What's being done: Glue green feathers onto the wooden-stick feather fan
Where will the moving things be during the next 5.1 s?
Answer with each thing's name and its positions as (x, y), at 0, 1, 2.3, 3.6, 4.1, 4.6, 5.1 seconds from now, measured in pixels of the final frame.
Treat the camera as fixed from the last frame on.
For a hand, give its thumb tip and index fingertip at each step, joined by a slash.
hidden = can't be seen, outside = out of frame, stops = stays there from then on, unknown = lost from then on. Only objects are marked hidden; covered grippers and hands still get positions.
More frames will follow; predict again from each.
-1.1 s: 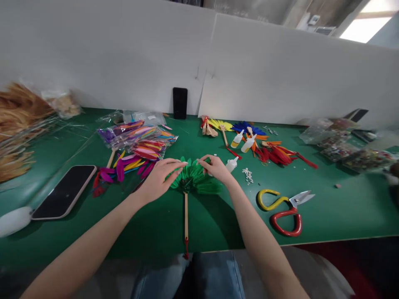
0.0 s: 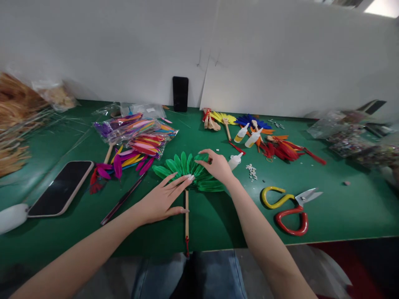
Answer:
right hand: (197, 161)/(200, 155) (210, 152)/(206, 153) (192, 235)/(187, 224) (194, 229)/(188, 223) stops

